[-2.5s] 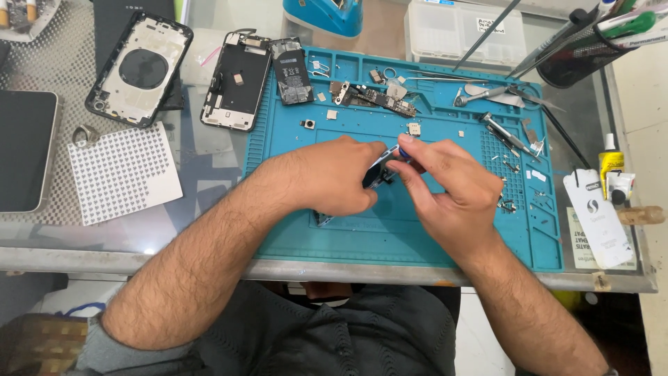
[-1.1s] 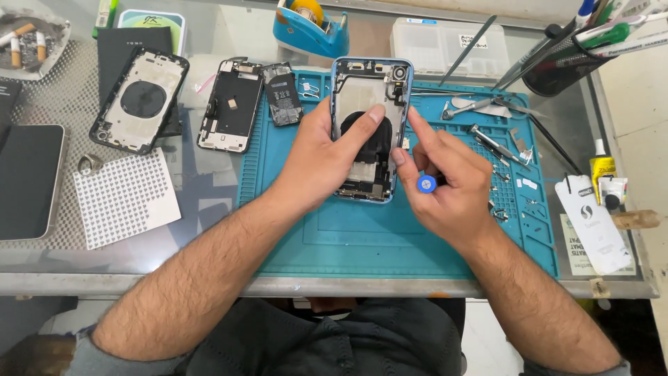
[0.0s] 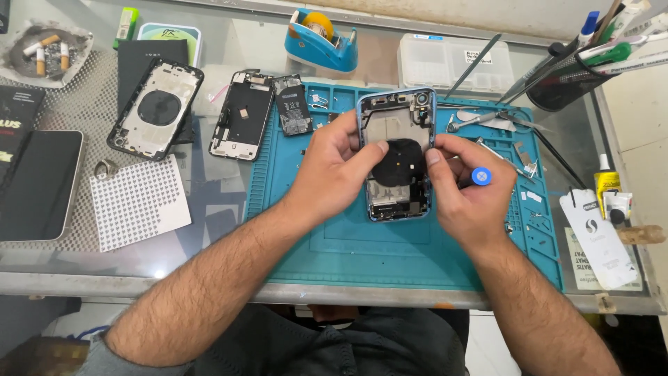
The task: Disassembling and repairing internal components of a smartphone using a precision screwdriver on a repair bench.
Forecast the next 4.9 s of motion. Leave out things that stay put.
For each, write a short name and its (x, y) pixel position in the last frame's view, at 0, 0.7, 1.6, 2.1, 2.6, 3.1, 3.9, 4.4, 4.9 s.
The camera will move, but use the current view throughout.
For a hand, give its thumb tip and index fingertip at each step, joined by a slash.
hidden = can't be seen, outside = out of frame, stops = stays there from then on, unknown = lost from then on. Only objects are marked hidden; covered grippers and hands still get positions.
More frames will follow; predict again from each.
blue phone housing: (398, 155) (414, 158) (426, 160) (429, 170) (427, 167) (426, 159) (416, 153) (420, 152) (421, 151)
blue-capped precision screwdriver: (472, 180) (492, 190) (503, 166) (491, 160) (495, 160) (505, 185) (485, 197) stops
left hand: (383, 140)/(397, 118) (360, 151)/(383, 110) (382, 146)/(397, 87) (390, 153)/(406, 95) (394, 152)/(406, 91) (383, 141)/(410, 134) (372, 131)/(429, 144) (372, 141)/(424, 137) (372, 147)/(417, 137)
right hand: (437, 149)/(429, 139) (457, 155)/(456, 144) (459, 137)/(452, 129) (451, 144)/(439, 135) (455, 142)/(444, 133) (465, 151)/(459, 135) stops

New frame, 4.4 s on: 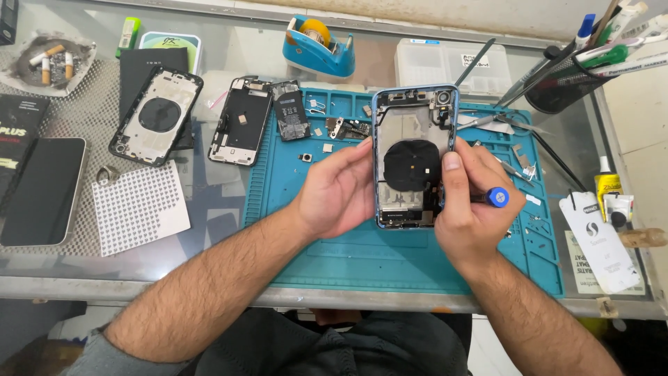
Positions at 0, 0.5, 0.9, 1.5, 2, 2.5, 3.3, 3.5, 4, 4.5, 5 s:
blue phone housing: (414, 157) (416, 155) (407, 159) (368, 207) (370, 204) (373, 198) (365, 202) stops
blue-capped precision screwdriver: (484, 197) (484, 198) (484, 195) (427, 214) (456, 182) (394, 220) (354, 204) (352, 204) (350, 204) (334, 204) (340, 203)
left hand: (366, 146)/(418, 142) (367, 152)/(412, 142) (345, 114)/(397, 129) (339, 199)/(359, 166) (331, 205)/(336, 175) (334, 207)/(337, 185) (314, 231)/(351, 187) stops
right hand: (456, 156)/(454, 138) (457, 154)/(455, 136) (450, 151)/(444, 137) (394, 187)/(380, 184) (455, 189)/(430, 150) (392, 231)/(401, 213) (348, 206)/(363, 181) (347, 207)/(362, 181) (343, 206)/(359, 179) (331, 201)/(337, 176) (343, 196)/(347, 175)

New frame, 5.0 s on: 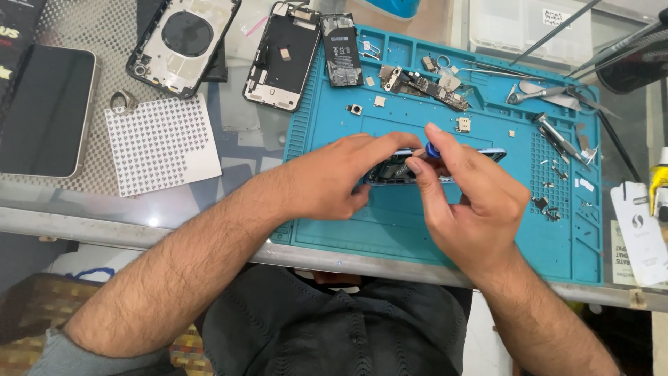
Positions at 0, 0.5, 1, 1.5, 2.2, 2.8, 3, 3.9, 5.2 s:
right hand: (416, 156)/(433, 131) (418, 152)/(427, 125) (414, 153)/(427, 127) (428, 153)/(426, 122) (412, 158)/(425, 130) (413, 164)/(420, 135) (401, 168)/(423, 135) (405, 167)/(427, 138) (408, 169)/(430, 136)

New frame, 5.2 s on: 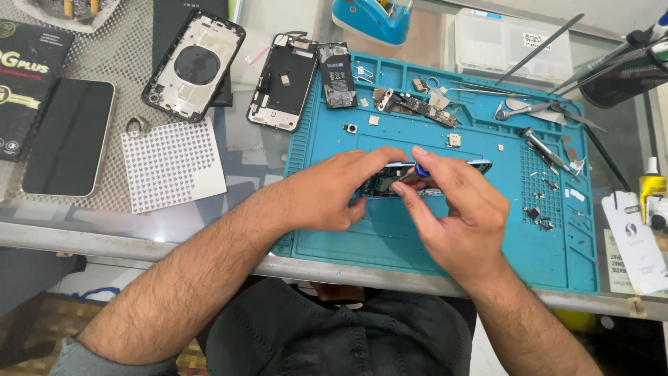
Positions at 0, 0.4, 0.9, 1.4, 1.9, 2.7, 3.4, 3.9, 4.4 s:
blue-capped precision screwdriver: (406, 179) (406, 178) (405, 179) (421, 174) (468, 179) (442, 178) (426, 200) (413, 213) (433, 204)
left hand: (363, 206)/(406, 163) (364, 206)/(407, 164) (363, 205)/(406, 163) (362, 205)/(406, 165) (362, 205)/(406, 162) (360, 202)/(409, 165) (365, 199)/(405, 140) stops
right hand: (398, 182)/(415, 151) (401, 180)/(414, 153) (399, 180)/(414, 153) (412, 185)/(445, 141) (479, 183)/(477, 148) (430, 191)/(495, 134) (424, 205)/(410, 186) (407, 211)/(392, 195) (423, 206)/(409, 177)

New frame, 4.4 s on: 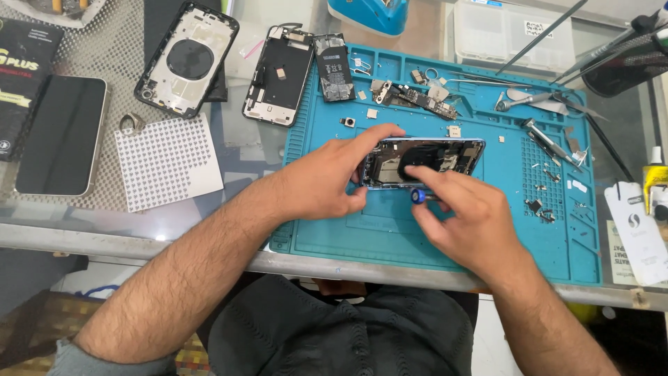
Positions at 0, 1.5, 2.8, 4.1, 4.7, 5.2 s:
blue phone housing: (422, 163) (455, 163) (440, 160) stops
blue-capped precision screwdriver: (432, 198) (541, 204) (529, 160) (423, 153) stops
left hand: (364, 194)/(403, 134) (381, 185)/(410, 101) (376, 183)/(418, 137) stops
right hand: (422, 200)/(408, 171) (455, 207)/(522, 132) (528, 165)/(508, 136) (416, 158)/(442, 127) (415, 156)/(439, 125) (415, 153)/(437, 125)

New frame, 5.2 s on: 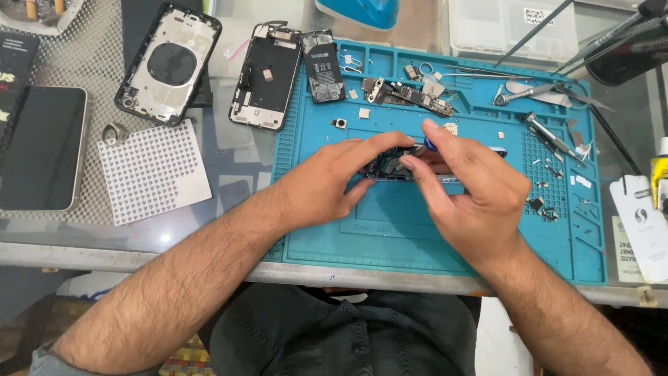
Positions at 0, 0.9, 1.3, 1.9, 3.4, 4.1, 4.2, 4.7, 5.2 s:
right hand: (408, 155)/(428, 127) (402, 154)/(417, 130) (416, 149)/(421, 126) (412, 154)/(420, 128) (401, 167)/(414, 133) (408, 166)/(418, 132) stops

